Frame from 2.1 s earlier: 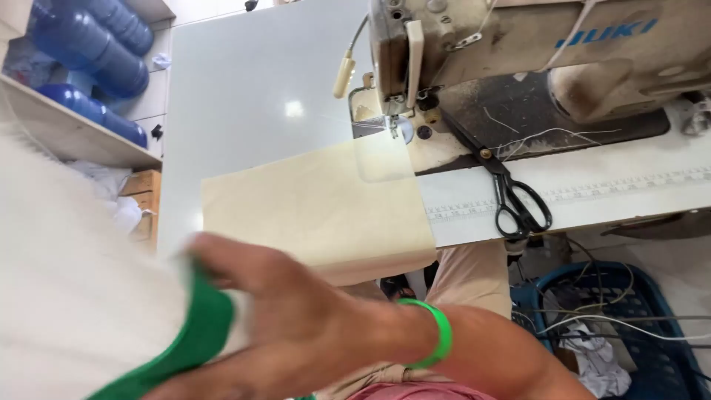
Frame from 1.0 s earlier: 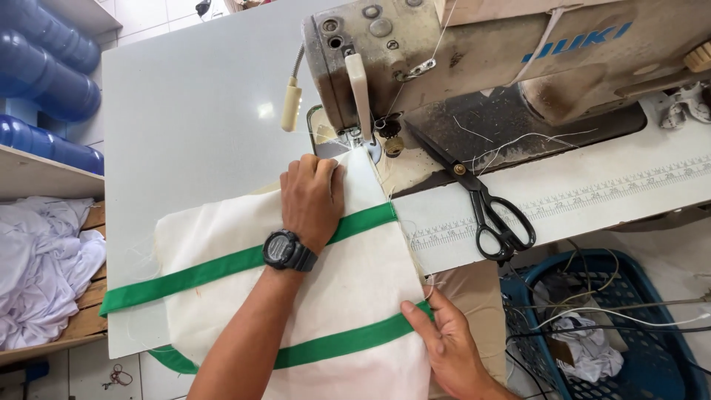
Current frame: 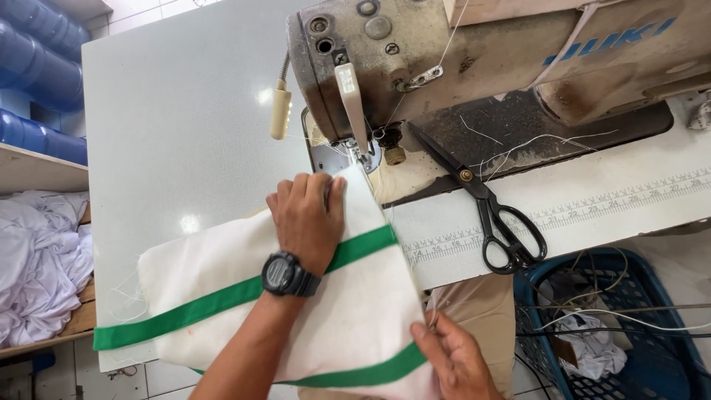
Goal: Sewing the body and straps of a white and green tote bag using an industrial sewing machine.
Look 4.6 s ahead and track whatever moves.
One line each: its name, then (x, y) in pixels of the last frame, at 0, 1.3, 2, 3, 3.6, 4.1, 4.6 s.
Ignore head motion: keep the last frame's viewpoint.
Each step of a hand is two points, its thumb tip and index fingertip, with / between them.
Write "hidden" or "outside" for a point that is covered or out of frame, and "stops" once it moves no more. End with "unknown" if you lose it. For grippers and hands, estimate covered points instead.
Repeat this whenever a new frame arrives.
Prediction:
white tote bag panel with green straps: (291, 294) (285, 278) (289, 277) (284, 284) (268, 265) stops
left hand: (339, 183)/(327, 192) (344, 180)/(335, 190) (344, 180)/(338, 186) (362, 209)/(362, 184) (358, 202)/(352, 169) (366, 208)/(355, 169) (368, 209)/(356, 166)
right hand: (416, 329)/(397, 316) (386, 234)/(386, 231) (384, 233)/(385, 229) (383, 236)/(389, 220) (373, 221)/(365, 184) (400, 222)/(390, 187) unknown

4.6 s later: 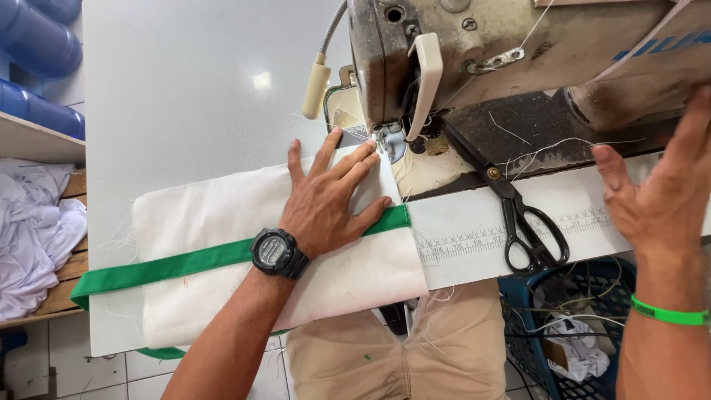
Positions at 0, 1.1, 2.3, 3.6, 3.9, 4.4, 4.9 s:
white tote bag panel with green straps: (278, 250) (281, 254) (289, 301) (282, 265) (277, 253) stops
left hand: (388, 199)/(377, 153) (311, 230)/(272, 188) (254, 286)/(185, 270) (398, 248)/(393, 229) (398, 249)/(389, 246) (395, 275)/(395, 257) (413, 337)/(398, 255)

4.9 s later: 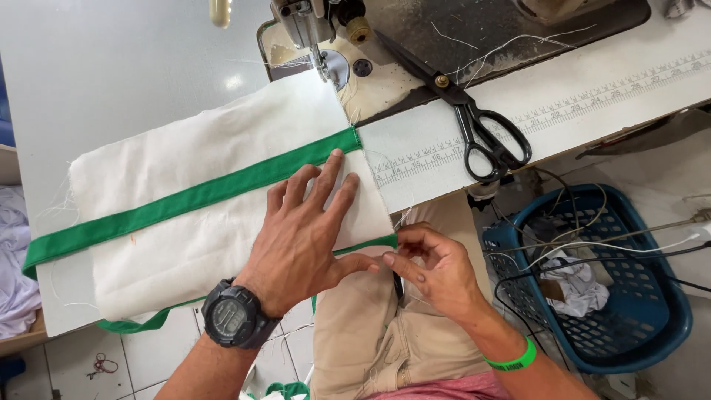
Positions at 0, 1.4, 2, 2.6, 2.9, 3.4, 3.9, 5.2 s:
white tote bag panel with green straps: (231, 202) (235, 195) (227, 188) (222, 182) (222, 176) (220, 182) (213, 174) (224, 169)
left hand: (382, 265)/(353, 181) (363, 184)/(351, 142) (344, 146)/(341, 137) (345, 152)/(344, 148) (341, 149)/(342, 141) (330, 123)/(335, 115) (320, 98)/(323, 95) (350, 184)/(346, 165)
right hand: (388, 259)/(393, 239) (384, 191)/(389, 189) (377, 195)/(388, 197) (374, 196)/(377, 186) (372, 192)/(381, 185) (368, 171)/(372, 163) (363, 157)/(360, 141) (388, 201)/(383, 193)

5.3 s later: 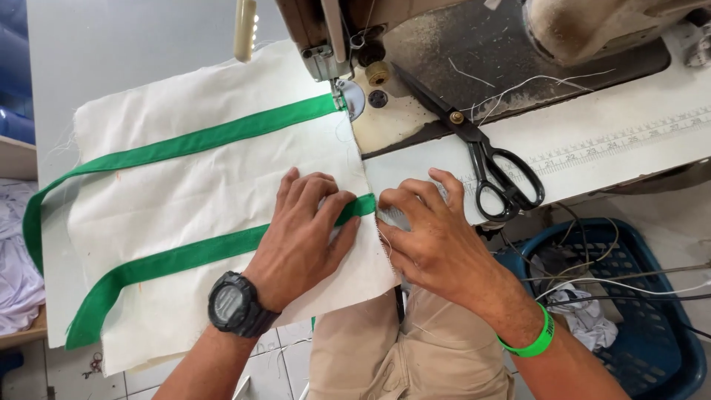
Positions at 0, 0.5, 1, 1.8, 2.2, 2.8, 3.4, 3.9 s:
white tote bag panel with green straps: (228, 200) (224, 202) (220, 204) (223, 203) (219, 193) (217, 187) (212, 165) (213, 176)
cream fabric panel: hidden hidden hidden hidden hidden hidden (307, 264) (263, 282)
left hand: (353, 219)/(349, 202) (347, 186)/(347, 168) (327, 156)/(361, 131) (348, 189)/(347, 176) (345, 189)/(343, 176) (340, 172)/(339, 164) (328, 145)/(330, 135) (37, 353)/(97, 333)
right hand: (390, 239)/(387, 234) (386, 248)/(388, 247) (386, 244)/(390, 249) (386, 248)/(393, 250) (381, 252)/(390, 249) (382, 232)/(388, 231) (379, 204)/(380, 203) (383, 205)/(373, 195)

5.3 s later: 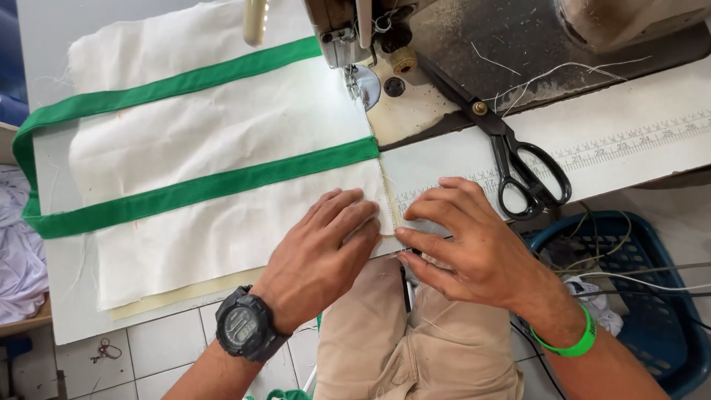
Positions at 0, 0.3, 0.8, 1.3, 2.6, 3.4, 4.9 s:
white tote bag panel with green straps: (228, 142) (236, 145) (237, 147) (229, 149) (235, 152) (221, 153) (215, 151)
cream fabric panel: (211, 289) (214, 289) (218, 295) (207, 301) (220, 297) (294, 270) (275, 271)
left hand: (375, 233)/(370, 231) (380, 233)/(374, 227) (380, 226)/(373, 224) (374, 228)/(374, 227) (381, 228)/(378, 222) (374, 197)/(361, 157) (360, 166)/(355, 138)
right hand: (399, 256)/(402, 234) (402, 258)/(405, 241) (398, 259)/(404, 239) (440, 369)/(442, 352) (400, 263)/(402, 237) (397, 261)/(400, 233) (398, 264)/(396, 238)

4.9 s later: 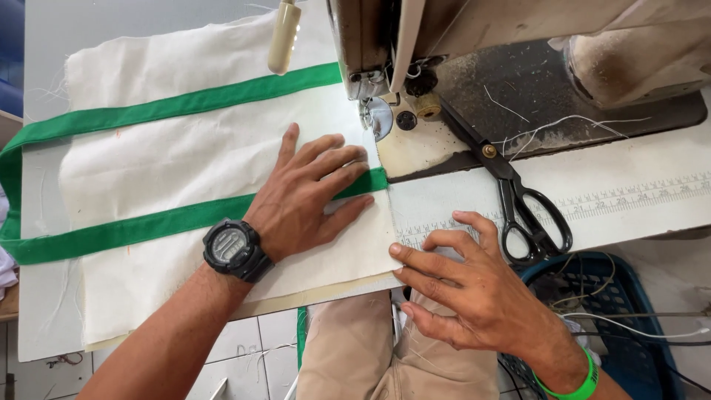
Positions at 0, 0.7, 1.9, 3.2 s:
white tote bag panel with green straps: (222, 172) (222, 148) (207, 100) (216, 91)
cream fabric panel: (272, 302) (267, 273) (158, 240) (187, 230)
left hand: (368, 198)/(366, 170) (361, 176)/(362, 156) (347, 129)/(342, 115) (367, 172)/(366, 163)
right hand: (400, 304)/(400, 277) (386, 277)/(393, 247) (372, 226)/(374, 189) (399, 201)/(390, 182)

